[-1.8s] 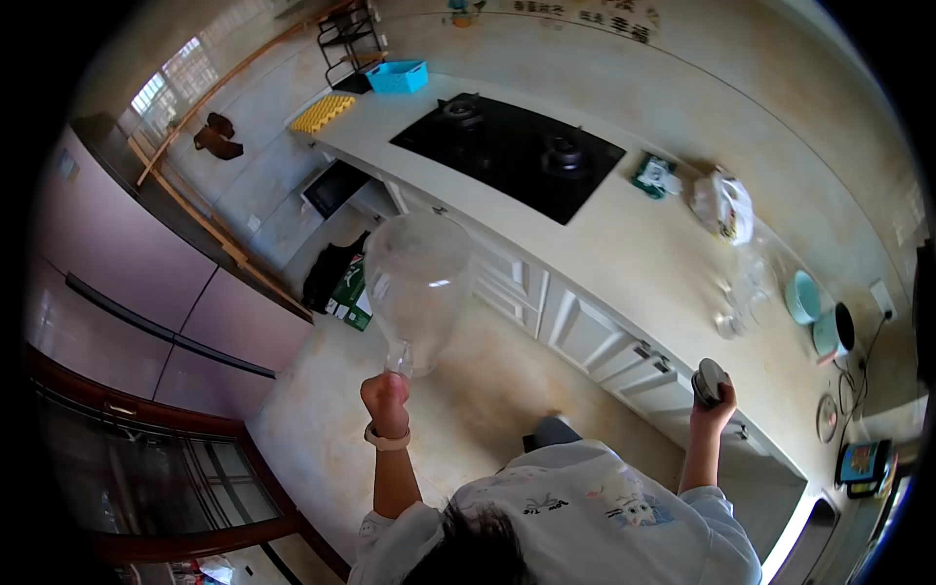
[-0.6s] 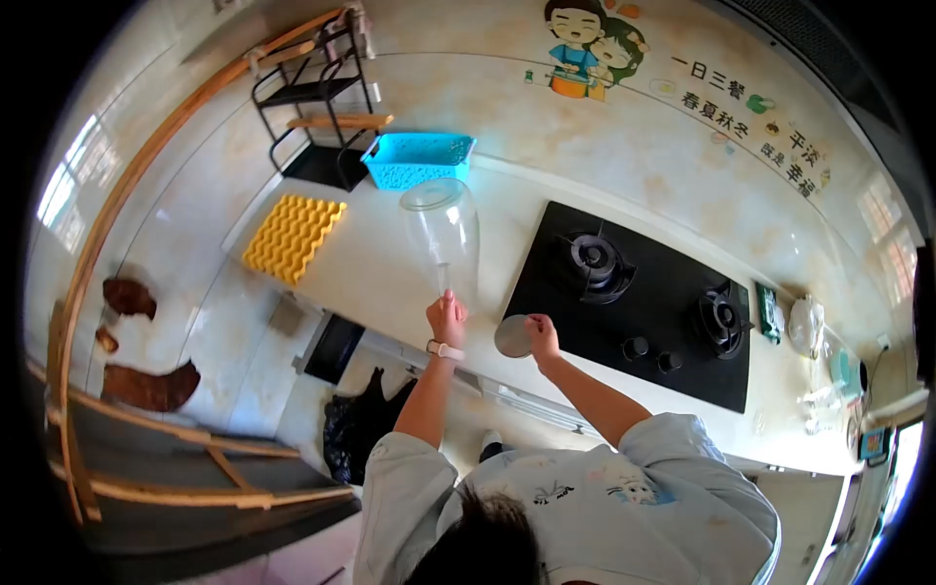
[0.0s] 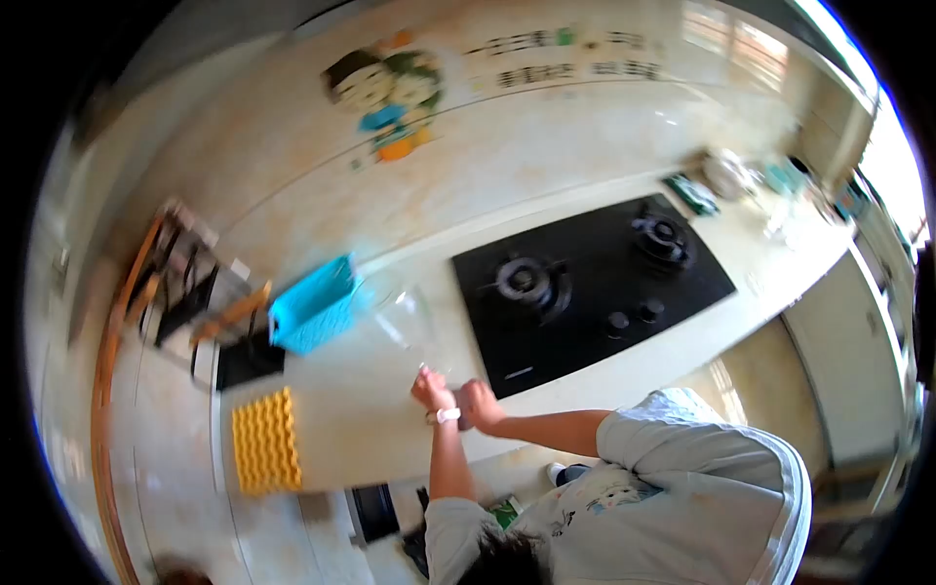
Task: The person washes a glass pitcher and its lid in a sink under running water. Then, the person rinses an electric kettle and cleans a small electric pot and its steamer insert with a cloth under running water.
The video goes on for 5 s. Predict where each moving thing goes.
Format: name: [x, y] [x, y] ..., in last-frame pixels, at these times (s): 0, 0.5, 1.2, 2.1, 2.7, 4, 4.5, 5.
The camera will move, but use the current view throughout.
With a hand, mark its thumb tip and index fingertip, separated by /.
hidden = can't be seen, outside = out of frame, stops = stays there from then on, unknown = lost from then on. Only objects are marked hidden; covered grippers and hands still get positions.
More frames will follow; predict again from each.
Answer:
clear glass pitcher: [396, 314] [418, 322] [633, 337] hidden hidden [402, 308] [396, 325] [432, 298]
left hand: [421, 366]/[433, 385] [420, 355]/[426, 365] [660, 321]/[646, 318] [852, 253]/[847, 235] [855, 291]/[855, 274] [420, 363]/[422, 358] [374, 356]/[373, 358] [432, 344]/[430, 344]
right hand: [465, 406]/[463, 386] [642, 358]/[648, 339] [840, 416]/[843, 413] [868, 415]/[869, 418] [862, 410]/[861, 411] [785, 379]/[787, 372] [771, 397]/[773, 388] [777, 408]/[779, 402]

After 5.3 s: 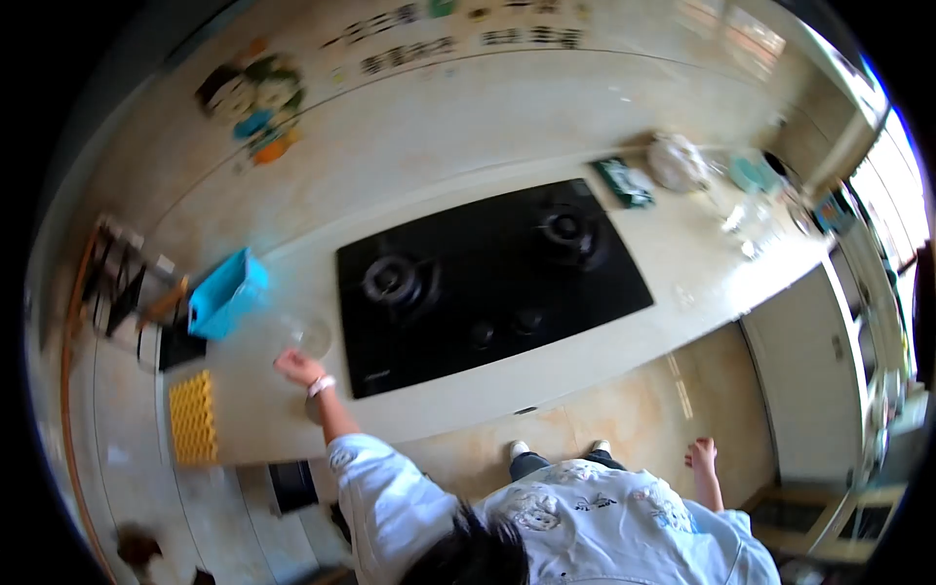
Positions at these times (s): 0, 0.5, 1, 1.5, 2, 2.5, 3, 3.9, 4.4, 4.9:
clear glass pitcher: [288, 325] [514, 375] hidden hidden hidden hidden hidden hidden hidden hidden
blue and black electric kettle: [834, 209] [834, 209] [834, 209] [834, 209] [833, 206] [842, 210] [855, 257] [844, 256] [844, 250] [848, 256]
left hand: [294, 357]/[289, 352] [647, 333]/[631, 328] [817, 288]/[815, 276] [842, 237]/[840, 238] [855, 212]/[854, 218] [861, 207]/[856, 213] [875, 238]/[873, 239] [868, 271]/[867, 267] [867, 267]/[869, 262] [871, 244]/[870, 246]
right hand: [691, 447]/[697, 441] [764, 454]/[759, 462] [817, 453]/[815, 452] [844, 424]/[841, 423] [863, 409]/[861, 408] [877, 357]/[877, 356] [876, 347]/[876, 347] [869, 357]/[869, 357] [871, 351]/[871, 351] [892, 264]/[891, 270]

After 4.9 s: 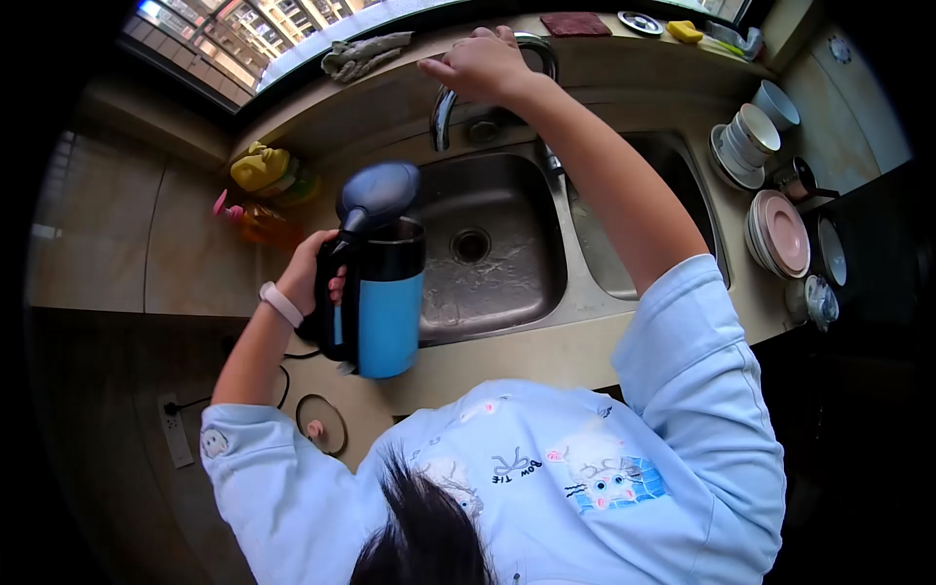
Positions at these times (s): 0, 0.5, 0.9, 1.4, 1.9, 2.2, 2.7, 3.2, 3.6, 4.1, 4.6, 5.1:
blue and black electric kettle: [380, 297] [511, 253] [544, 238] [567, 235] [540, 237] [559, 227] [551, 230] [494, 244] [432, 259] [406, 290] [363, 289] [350, 281]
chrome gooseneck faucet: [505, 47] [582, 87] [585, 93] [585, 93] [580, 104] [640, 91] [594, 74] [568, 74] [530, 62] [518, 53] [522, 53] [512, 55]
left hand: [334, 228]/[335, 269] [441, 246]/[455, 278] [486, 244]/[503, 270] [507, 256]/[525, 284] [452, 260]/[476, 282] [489, 243]/[518, 279] [474, 249]/[500, 285] [431, 281]/[447, 290] [412, 244]/[411, 271] [433, 220]/[412, 247] [463, 269]/[436, 281] [461, 301]/[440, 293]
right hand: [431, 75]/[457, 74] [575, 60]/[591, 91] [632, 60]/[610, 77] [594, 179]/[586, 168] [610, 185]/[584, 169] [608, 77]/[596, 102] [543, 92]/[548, 115] [527, 86]/[534, 111] [495, 83]/[504, 109] [475, 77]/[480, 100] [469, 77]/[473, 104] [471, 75]/[469, 98]

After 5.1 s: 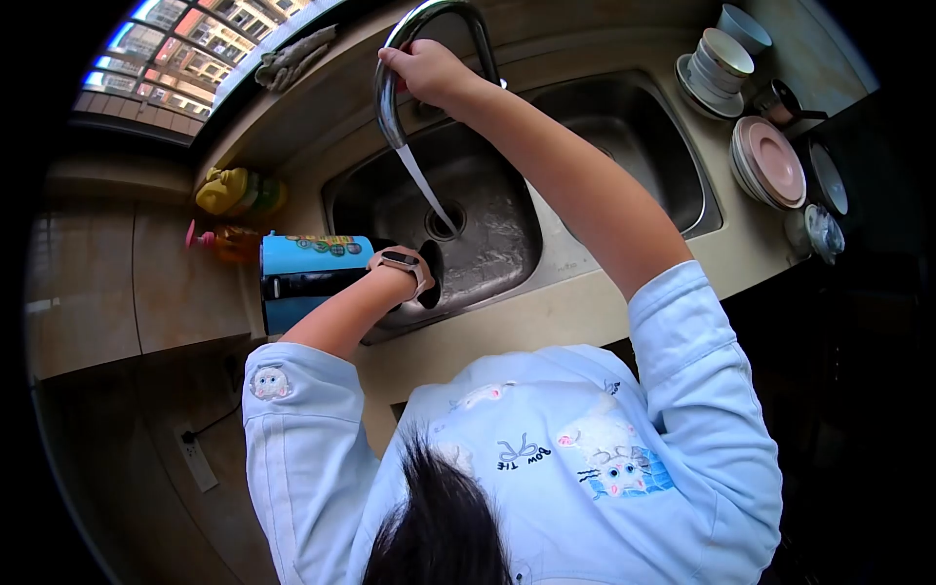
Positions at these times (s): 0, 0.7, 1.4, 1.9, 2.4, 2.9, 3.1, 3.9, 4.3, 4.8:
blue and black electric kettle: [322, 281] [396, 260] [547, 201] [551, 188] [532, 190] stops
chrome gooseneck faucet: [417, 20] [468, 49] [504, 42] [489, 30] stops
left hand: [428, 281]/[408, 276] [303, 252]/[325, 285] [453, 213]/[473, 238] [481, 230]/[491, 252] [473, 236]/[488, 259] [476, 233]/[483, 262] [474, 233]/[485, 262] [473, 235]/[488, 262] stops
right hand: [377, 53]/[385, 76] [453, 47]/[456, 67] [508, 39]/[506, 63] [640, 238]/[637, 247] [632, 404]/[635, 406] [645, 387]/[646, 388] stops

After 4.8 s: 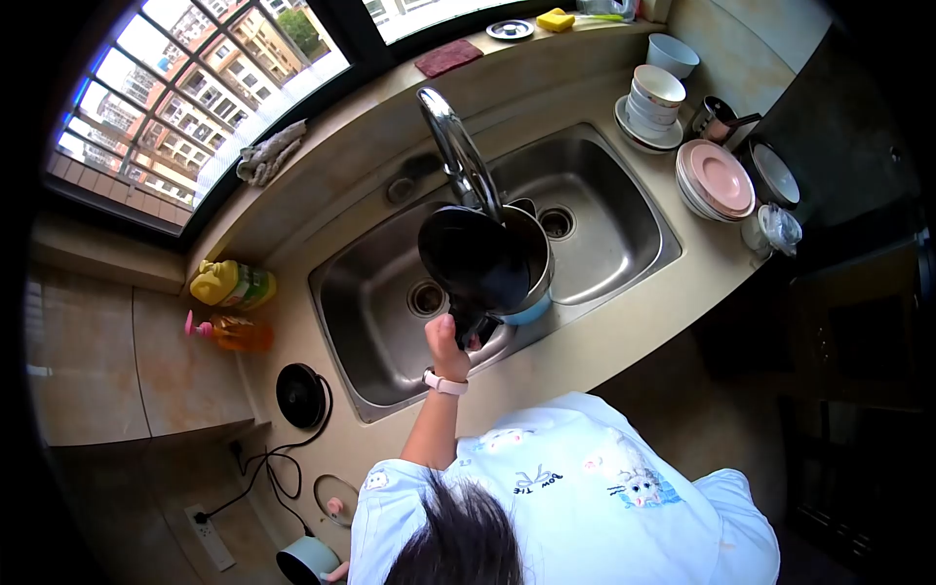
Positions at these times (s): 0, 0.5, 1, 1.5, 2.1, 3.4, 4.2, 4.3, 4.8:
chrome gooseneck faucet: [450, 135] [450, 135] [450, 135] [450, 135] [450, 135] [450, 135] [430, 138] stops
left hand: [446, 315]/[468, 332] [465, 319]/[486, 336] [485, 320]/[496, 341] [487, 322]/[497, 338] [483, 323]/[493, 337] [444, 329]/[487, 340] stops
right hand: [642, 421]/[642, 426] [646, 414]/[645, 418] [637, 394]/[639, 398] [628, 385]/[631, 388] [629, 384]/[632, 389] [553, 187]/[548, 173] [498, 202]/[509, 201] [497, 202]/[509, 203] [492, 190]/[504, 197]

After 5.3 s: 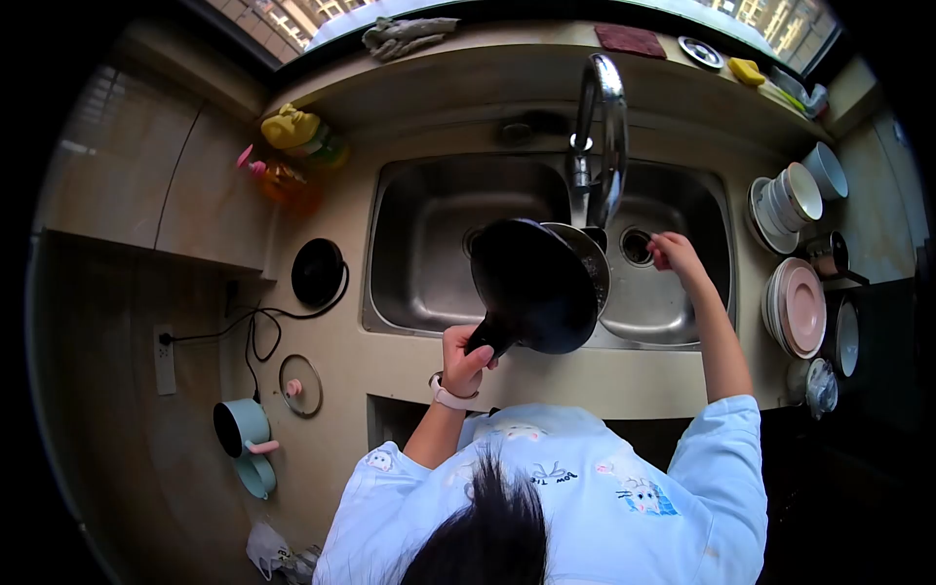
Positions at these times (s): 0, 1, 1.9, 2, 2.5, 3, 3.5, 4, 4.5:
blue and black electric kettle: [544, 285] [237, 275] [218, 277] [224, 275] [240, 273] [240, 270] [238, 279] [241, 289] [224, 321]
black kettle base with power cord: [317, 273] [317, 273] [317, 273] [317, 273] [317, 273] [317, 273] [319, 309] [331, 303] [309, 332]
left hand: [487, 351]/[495, 353] [212, 340]/[231, 335] [220, 324]/[237, 321] [217, 327]/[236, 322] [214, 334]/[243, 316] [221, 335]/[248, 304] [309, 326]/[298, 315] [306, 340]/[308, 337] [274, 377]/[273, 375]
right hand: [653, 233]/[652, 248] [278, 239]/[273, 231] [194, 269]/[190, 208] [207, 254]/[216, 191] [221, 242]/[250, 212] [241, 250]/[259, 228] [257, 309]/[257, 296] [259, 290]/[261, 287] [241, 312]/[241, 305]

